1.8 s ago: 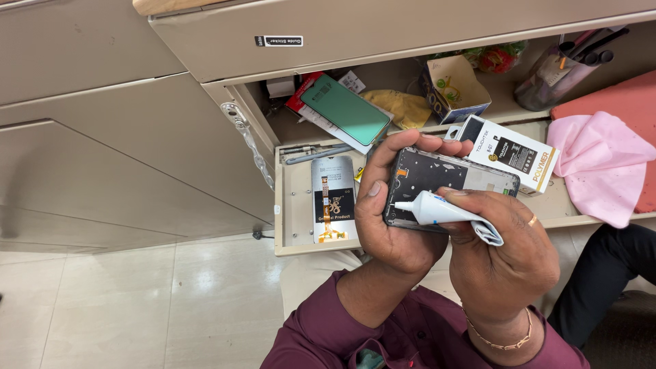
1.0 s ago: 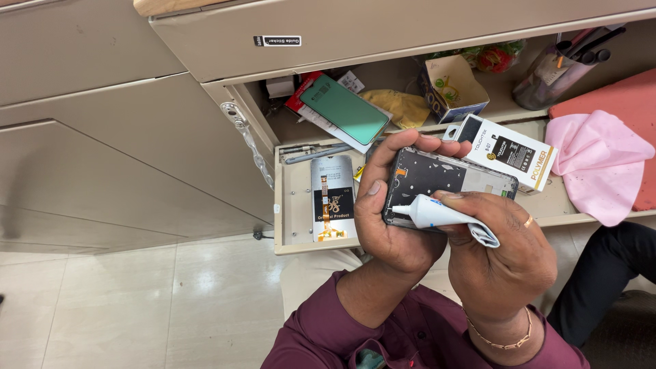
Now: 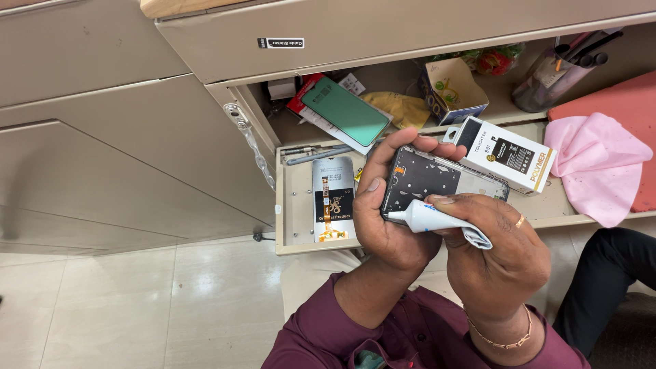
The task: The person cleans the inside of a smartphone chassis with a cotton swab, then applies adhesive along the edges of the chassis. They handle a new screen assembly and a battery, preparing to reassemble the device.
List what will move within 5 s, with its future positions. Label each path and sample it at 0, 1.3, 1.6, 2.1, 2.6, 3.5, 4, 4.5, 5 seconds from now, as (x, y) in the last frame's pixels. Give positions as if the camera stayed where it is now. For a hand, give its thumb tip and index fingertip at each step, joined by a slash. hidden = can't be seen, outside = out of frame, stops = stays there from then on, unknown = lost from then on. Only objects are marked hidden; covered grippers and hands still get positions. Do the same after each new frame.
smartphone chassis: (443, 191) (451, 217) (453, 219) (450, 220) (452, 220) (450, 221) (448, 222) (444, 220) (436, 214)
white adhesive tube: (438, 219) (448, 227) (452, 228) (452, 232) (456, 235) (456, 234) (457, 239) (459, 244) (459, 247)
left hand: (380, 183)/(415, 139) (387, 166)/(447, 149) stops
right hand: (431, 212)/(445, 200) (463, 213)/(457, 204) (470, 218)/(461, 208) (470, 224)/(460, 212) (473, 224)/(465, 214) (471, 225)/(467, 213) (467, 227)/(466, 218) (472, 233)/(465, 222) (475, 237)/(468, 227)

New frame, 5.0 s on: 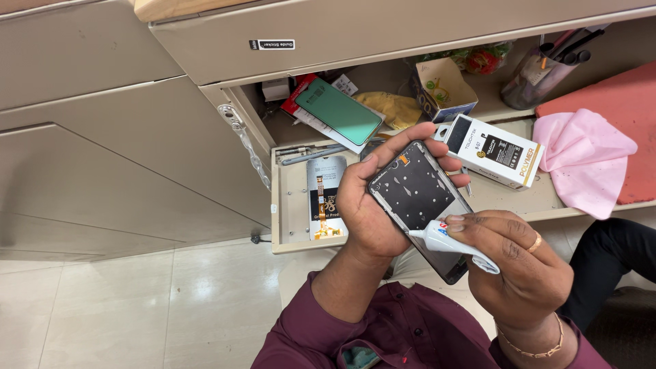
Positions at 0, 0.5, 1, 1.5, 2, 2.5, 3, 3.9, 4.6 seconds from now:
smartphone chassis: (430, 210) (428, 203) (421, 198) (415, 191) (411, 190) (426, 195) (448, 162) (468, 182) (469, 185)
white adhesive tube: (453, 242) (458, 245) (462, 251) (465, 262) (464, 277) (477, 239) (464, 199) (447, 233) (451, 239)
left hand: (371, 155)/(428, 133) (372, 145)/(428, 124) (369, 139)/(423, 119) (361, 130)/(414, 110) (356, 121)/(414, 109) (367, 110)/(434, 109) (408, 156)/(447, 141) (426, 159)/(465, 168) (429, 162)/(467, 175)
right hand: (469, 232)/(461, 222) (475, 237)/(466, 225) (473, 239)/(469, 231) (468, 249)/(471, 241) (456, 276)/(465, 256) (468, 229)/(479, 217) (455, 200)/(475, 188) (437, 235)/(462, 216) (441, 242)/(461, 221)

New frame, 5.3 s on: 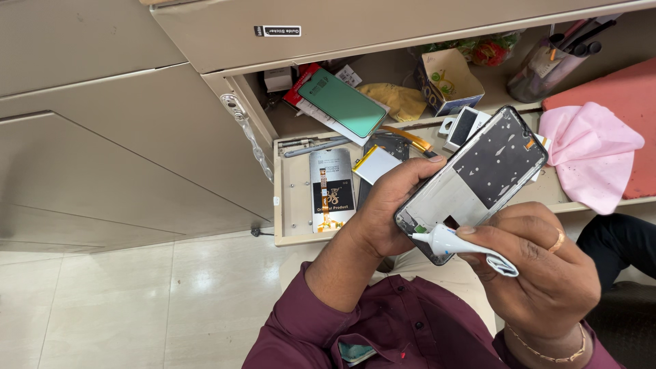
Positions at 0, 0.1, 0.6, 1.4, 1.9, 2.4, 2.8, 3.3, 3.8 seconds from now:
smartphone chassis: (472, 184) (471, 185) (471, 184) (556, 266) (526, 258) (471, 187) (442, 241) (449, 233) (452, 224)
white adhesive tube: (462, 246) (463, 248) (472, 261) hidden hidden (625, 214) (625, 224) (588, 249) (483, 214)
left hand: (434, 158)/(467, 171) (434, 158)/(469, 171) (434, 156)/(465, 173) (535, 228)/(563, 258) (513, 219)/(512, 269) (348, 173)/(438, 115) (343, 178)/(478, 183) (384, 166)/(488, 151) (390, 162)/(474, 159)
right hand: (448, 250)/(472, 225) (447, 251)/(471, 226) (462, 254)/(476, 237) (489, 279)/(482, 260) (516, 250)/(504, 231) (616, 234)/(598, 218) (620, 244)/(602, 226) (551, 242)/(584, 227) (476, 216)/(500, 207)

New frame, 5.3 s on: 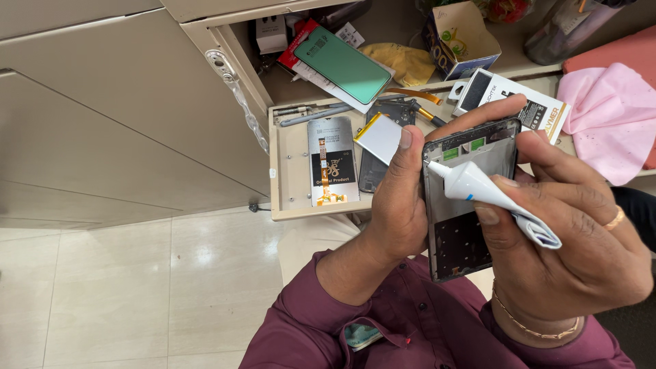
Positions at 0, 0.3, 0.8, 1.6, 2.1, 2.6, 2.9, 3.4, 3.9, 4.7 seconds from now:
smartphone chassis: (469, 200) (468, 200) (463, 198) (453, 193) (446, 189) (436, 184) (428, 177) (423, 172) (421, 172) (449, 143)
white adhesive tube: (490, 194) (487, 196) (479, 208) (469, 229) (464, 239) (457, 255) (450, 264) (449, 270) (449, 271) (493, 184)
left hand: (401, 122)/(499, 124) (401, 121)/(498, 124) (396, 113)/(495, 119) (384, 110)/(479, 115) (379, 109)/(469, 111) (369, 102)/(459, 103) (355, 94)/(448, 94) (352, 89)/(442, 87) (353, 84)/(439, 86) (406, 132)/(460, 112)
right hand: (480, 198)/(510, 181) (478, 201)/(506, 187) (469, 208)/(492, 198) (456, 228)/(485, 215) (451, 241)/(476, 225) (451, 254)/(471, 238) (450, 270)/(462, 249) (440, 275)/(455, 254) (462, 273)/(452, 253) (473, 188)/(499, 176)

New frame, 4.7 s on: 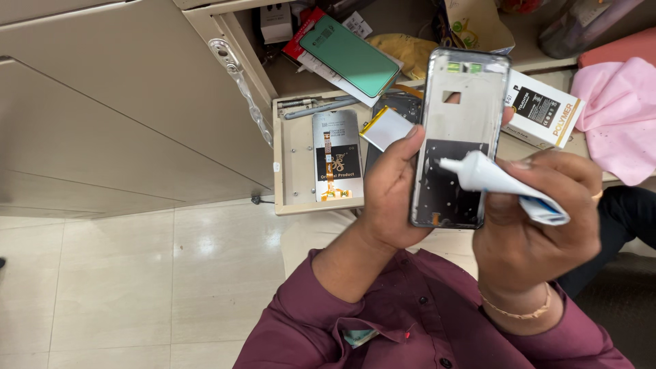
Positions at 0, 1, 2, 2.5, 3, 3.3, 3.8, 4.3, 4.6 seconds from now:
smartphone chassis: (459, 139) (473, 143) (474, 148) (472, 143) (469, 120) (484, 134) (346, 123) (495, 181) (484, 243)
white adhesive tube: (504, 182) (454, 217) (463, 224) (472, 237) (485, 190) (491, 171) (497, 147) (499, 138) (500, 131)
left hand: (415, 128)/(471, 107) (433, 116)/(506, 122) (432, 126)/(490, 136) (430, 109)/(495, 123) (375, 113)/(518, 137) (384, 125)/(521, 137) (295, 128)/(344, 99) (386, 198)/(476, 167) (388, 233)/(444, 210)
right hand: (483, 187)/(511, 175) (441, 214)/(466, 203) (454, 219)/(474, 208) (466, 229)/(475, 213) (469, 266)/(465, 243) (479, 210)/(493, 182) (492, 155)/(519, 127) (496, 143)/(504, 128) (493, 74)/(495, 61)

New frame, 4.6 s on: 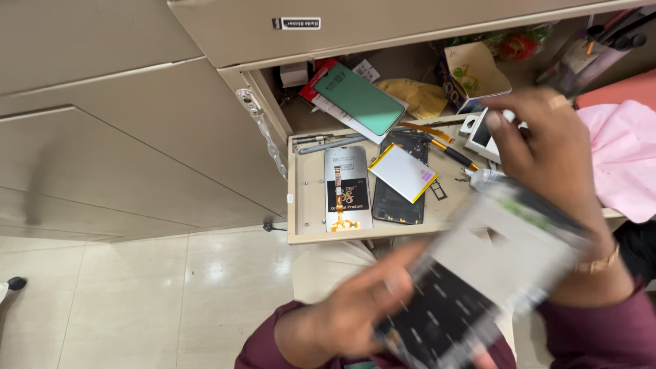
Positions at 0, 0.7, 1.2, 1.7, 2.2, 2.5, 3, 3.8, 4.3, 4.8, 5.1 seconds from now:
smartphone chassis: (480, 282) (357, 180) (373, 171) stops
screen assembly with green film: (359, 98) (364, 88) (410, 97) (390, 198) (392, 193) (394, 217) (402, 242) (409, 256) (407, 256) (410, 259) (411, 264)
left hand: (392, 268)/(445, 245) (346, 187)/(342, 166) (246, 157)/(300, 184) (391, 133)/(445, 167) (375, 140)/(417, 124) (387, 178)/(418, 147) (394, 206)/(421, 162) (402, 219)/(422, 172) (402, 222)/(424, 173) (405, 225)/(425, 175) (408, 228)/(427, 180)
right hand: (489, 121)/(491, 109) (380, 125)/(383, 78) (440, 139)/(427, 61) (440, 186)/(421, 176) (425, 154)/(442, 133) (427, 159)/(459, 123) (429, 170)/(469, 144) (428, 180)/(470, 150) (432, 179)/(492, 138) (433, 182)/(492, 148) (431, 187)/(486, 137)

